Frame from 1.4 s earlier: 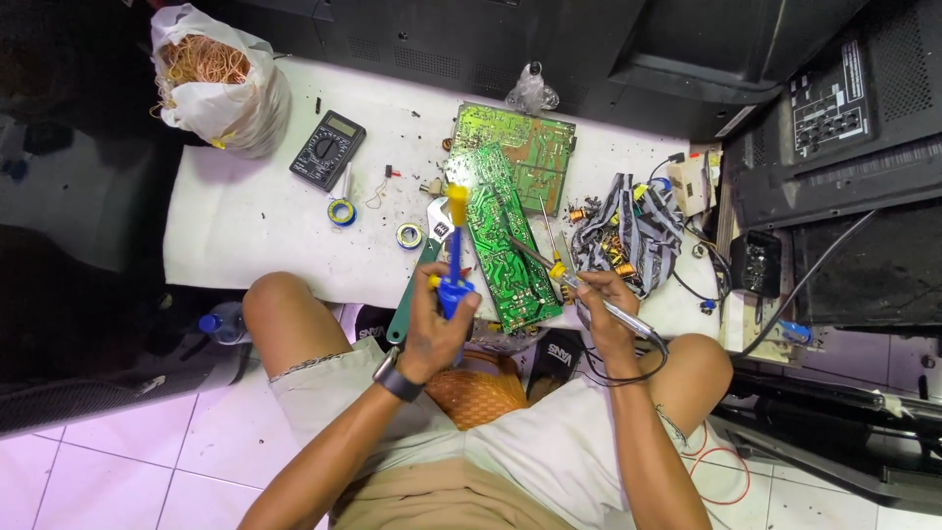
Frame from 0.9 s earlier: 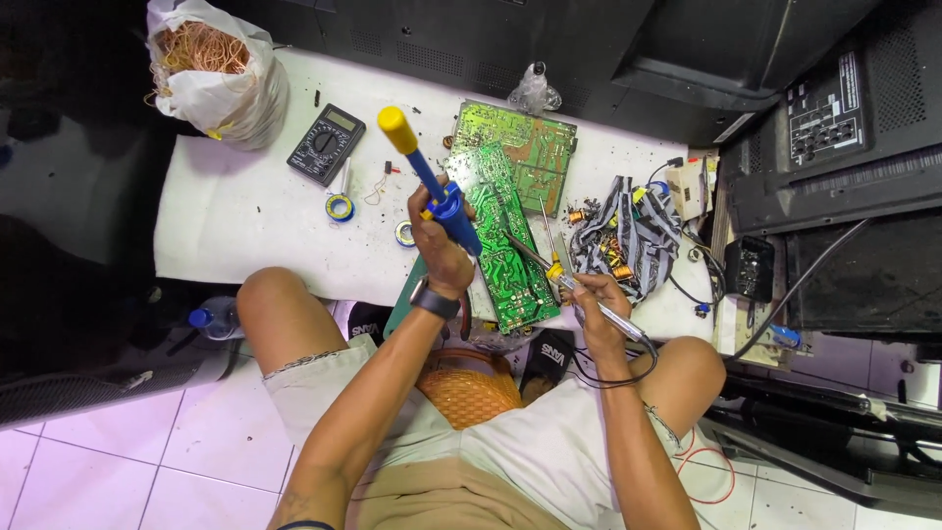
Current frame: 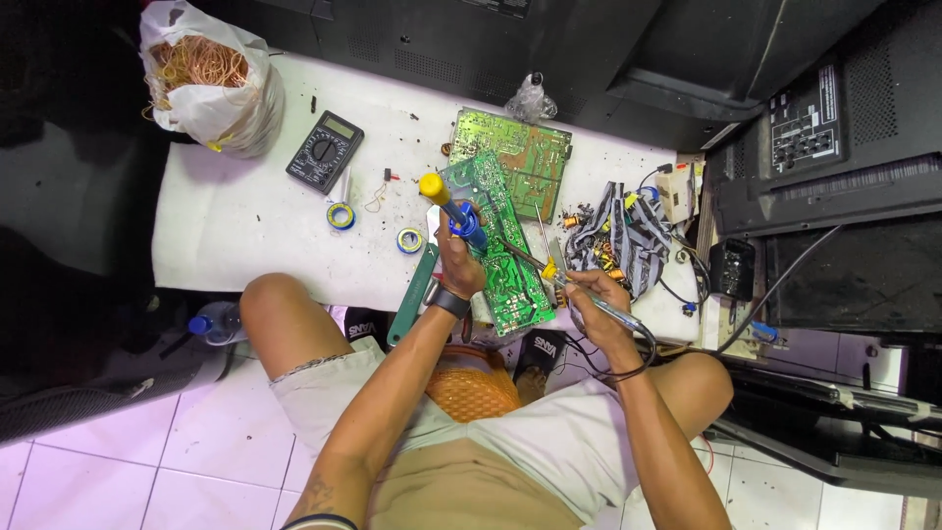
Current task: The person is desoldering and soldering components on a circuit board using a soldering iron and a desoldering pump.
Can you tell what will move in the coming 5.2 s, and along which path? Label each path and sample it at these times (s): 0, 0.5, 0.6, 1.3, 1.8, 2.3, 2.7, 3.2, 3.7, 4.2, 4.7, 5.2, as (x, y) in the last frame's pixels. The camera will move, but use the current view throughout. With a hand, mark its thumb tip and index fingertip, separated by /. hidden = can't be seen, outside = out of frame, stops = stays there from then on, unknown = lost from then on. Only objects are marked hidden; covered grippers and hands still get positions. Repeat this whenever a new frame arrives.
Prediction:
blue and yellow desoldering pump: (461, 216) (450, 234) (455, 235) (453, 232) (453, 229) (456, 232) (452, 227) (454, 235) (454, 234) stops
soldering iron with yellow collar: (571, 286) (567, 296) (566, 296) (559, 299) (545, 307) (526, 313) (537, 306) (537, 310) (543, 305) (551, 293) (556, 289) (559, 280)
left hand: (451, 240)/(472, 207) (442, 252)/(463, 225) (449, 252)/(467, 225) (449, 252)/(468, 222) (448, 249)/(467, 219) (453, 255)/(470, 224) (446, 250)/(468, 220) (451, 259)/(469, 227) (453, 256)/(470, 225) (450, 253)/(470, 222) stops
right hand: (568, 283)/(568, 272) (561, 291)/(563, 281) (559, 293)/(561, 283) (552, 298)/(553, 286) (538, 312)/(540, 300) (515, 320)/(520, 309) (530, 314)/(534, 302) (531, 312)/(536, 300) (537, 307)/(539, 296) (545, 295)/(546, 284) (547, 291)/(548, 279) (554, 282)/(552, 269)

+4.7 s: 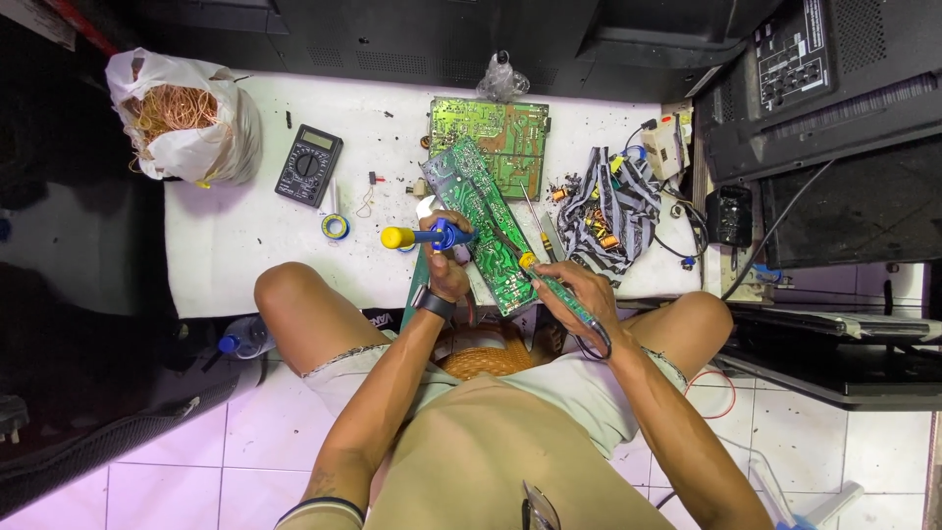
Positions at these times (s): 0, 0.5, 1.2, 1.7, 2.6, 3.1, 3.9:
soldering iron with yellow collar: (545, 277) (547, 267) (555, 268) (546, 273) (548, 275) (552, 270) (562, 260)
right hand: (536, 280)/(536, 268) (542, 270)/(539, 257) (549, 270)/(546, 257) (538, 279)/(536, 264) (541, 279)/(538, 272) (546, 271)/(546, 261) (552, 262)/(552, 250)

